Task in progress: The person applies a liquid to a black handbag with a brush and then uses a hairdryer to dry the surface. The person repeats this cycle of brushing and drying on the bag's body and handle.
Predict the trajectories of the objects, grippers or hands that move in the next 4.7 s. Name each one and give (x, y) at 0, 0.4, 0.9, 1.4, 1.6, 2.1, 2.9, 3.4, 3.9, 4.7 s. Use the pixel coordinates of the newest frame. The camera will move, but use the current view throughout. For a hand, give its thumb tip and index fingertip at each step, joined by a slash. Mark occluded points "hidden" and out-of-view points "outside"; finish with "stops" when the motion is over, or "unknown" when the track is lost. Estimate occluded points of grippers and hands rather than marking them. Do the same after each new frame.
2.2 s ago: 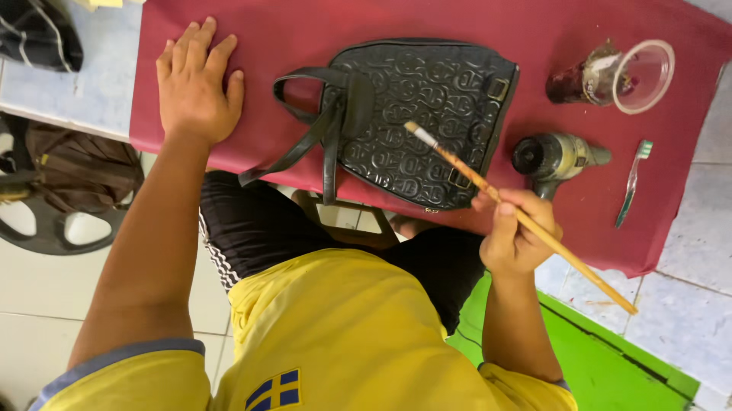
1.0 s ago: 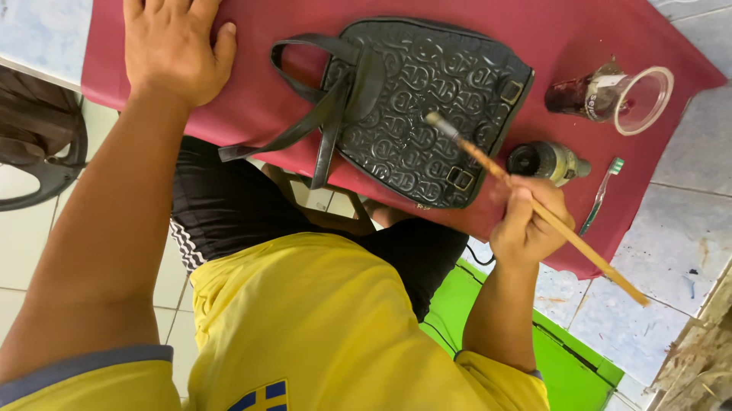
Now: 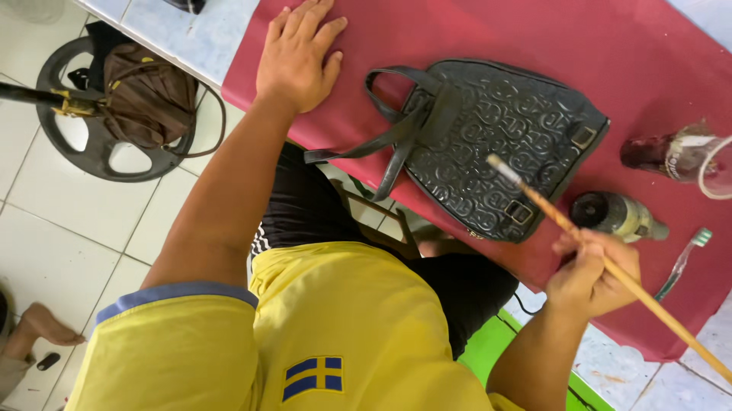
long wooden paintbrush: (612, 268) (596, 221) (594, 260) (603, 262) (612, 288) (567, 278) (537, 315) (564, 305) (611, 250) (617, 222)
right hand: (594, 243)/(585, 238) (581, 201)/(572, 188) (574, 233)/(552, 234) (588, 234)/(570, 233) (578, 247)/(560, 251) (553, 254)/(540, 248) (524, 284)/(512, 287) (542, 269)/(526, 273) (586, 221)/(571, 231) (599, 193)/(581, 193)

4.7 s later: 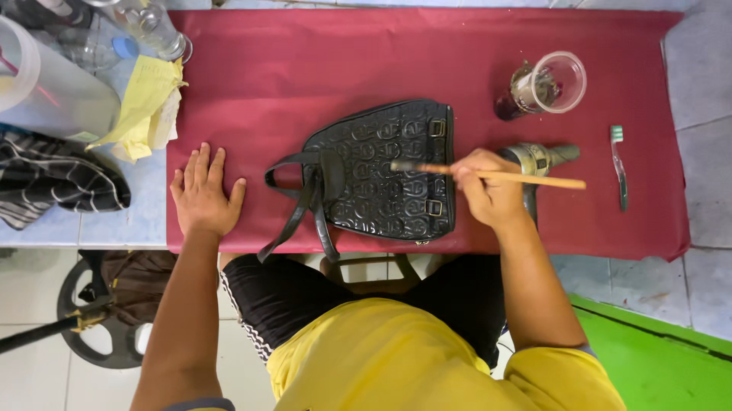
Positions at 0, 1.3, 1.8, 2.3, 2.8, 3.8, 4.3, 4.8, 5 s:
long wooden paintbrush: (488, 175) (468, 166) (463, 157) (452, 147) (463, 138) (477, 112) (467, 151) (462, 177) (450, 197)
right hand: (461, 163)/(450, 170) (454, 161)/(445, 164) (445, 149)/(436, 158) (434, 144)/(429, 153) (440, 131)/(433, 141) (448, 108)/(440, 118) (437, 142)/(430, 150) (427, 167)/(426, 178) (424, 188)/(423, 199)

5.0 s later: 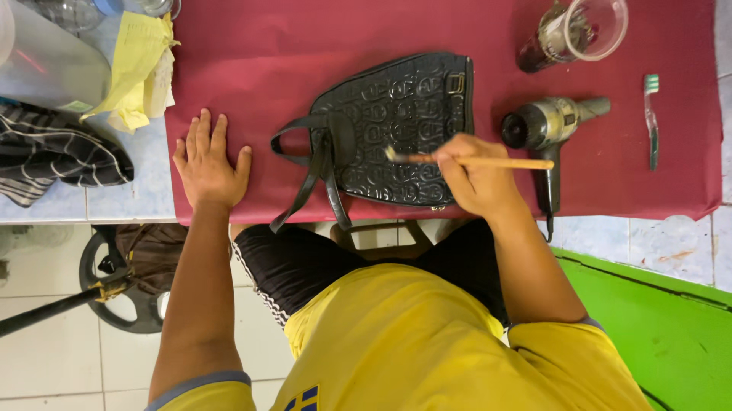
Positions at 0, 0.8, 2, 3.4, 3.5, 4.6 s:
long wooden paintbrush: (470, 161) (475, 194) (455, 212) (465, 158) (467, 166) (458, 137)
right hand: (441, 151)/(440, 164) (447, 181)/(441, 190) (430, 203)/(423, 209) (440, 153)/(434, 163) (436, 156)/(432, 168) (427, 131)/(425, 143)

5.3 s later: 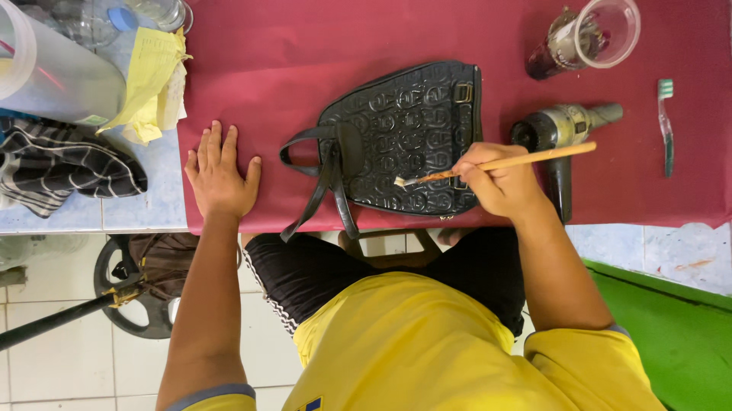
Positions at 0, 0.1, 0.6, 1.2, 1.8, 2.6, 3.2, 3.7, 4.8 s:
long wooden paintbrush: (495, 164) (498, 153) (468, 115) (432, 114) (449, 74) (505, 87) (518, 187) (539, 241) (424, 147)
right hand: (459, 156)/(461, 173) (463, 143)/(459, 156) (460, 102)/(449, 105) (429, 113)/(423, 125) (438, 69)/(439, 81) (466, 87)/(464, 97) (469, 182)/(470, 194) (485, 222)/(482, 235) (423, 135)/(419, 146)

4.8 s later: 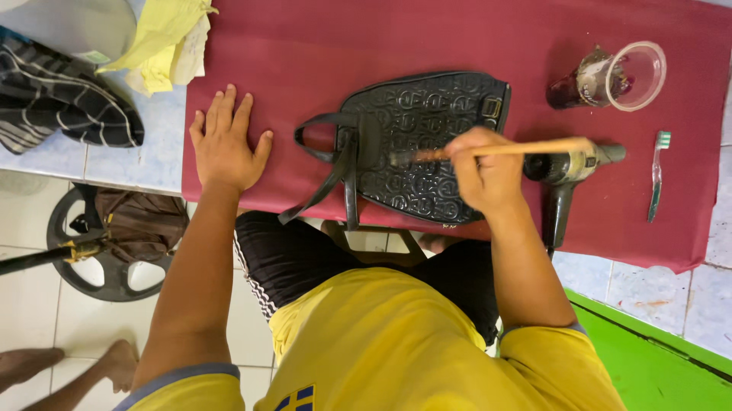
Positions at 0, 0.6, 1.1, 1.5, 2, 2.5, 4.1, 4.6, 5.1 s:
long wooden paintbrush: (489, 151) (523, 206) outside (687, 137) (662, 134) stops
worn gray and black hairdryer: (566, 164) (566, 164) (566, 164) (566, 164) (565, 160) (596, 212) (420, 202) (445, 211) (451, 198)
left hand: (269, 133)/(249, 96) (270, 130)/(251, 91) (270, 131)/(249, 91) (270, 130)/(251, 91) (267, 130)/(248, 94) (272, 133)/(252, 94) (273, 130)/(252, 122) (274, 129)/(252, 134) (273, 131)/(254, 131)
right hand: (454, 137)/(447, 148) (482, 191)/(477, 198) (683, 101)/(681, 98) (633, 103)/(659, 96) (533, 198)/(564, 202) (567, 248)/(575, 255) (457, 255)/(454, 242) (484, 266)/(477, 250) (485, 250)/(486, 245)

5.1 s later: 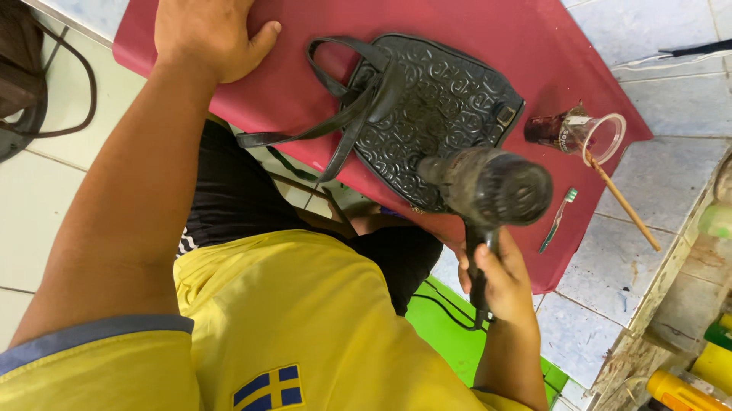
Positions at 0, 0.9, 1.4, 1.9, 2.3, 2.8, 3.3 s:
worn gray and black hairdryer: (486, 190) (507, 159) (521, 118) (515, 81) (539, 55) (565, 71) (542, 106)
left hand: (276, 24)/(245, 10) (273, 23)/outside (277, 26)/outside (276, 22)/outside stops
right hand: (480, 247)/(471, 242) (495, 217)/(480, 216) (496, 178)/(489, 173) (485, 146)/(481, 138) (506, 122)/(499, 124) (528, 132)/(519, 137) (512, 167)/(502, 172)

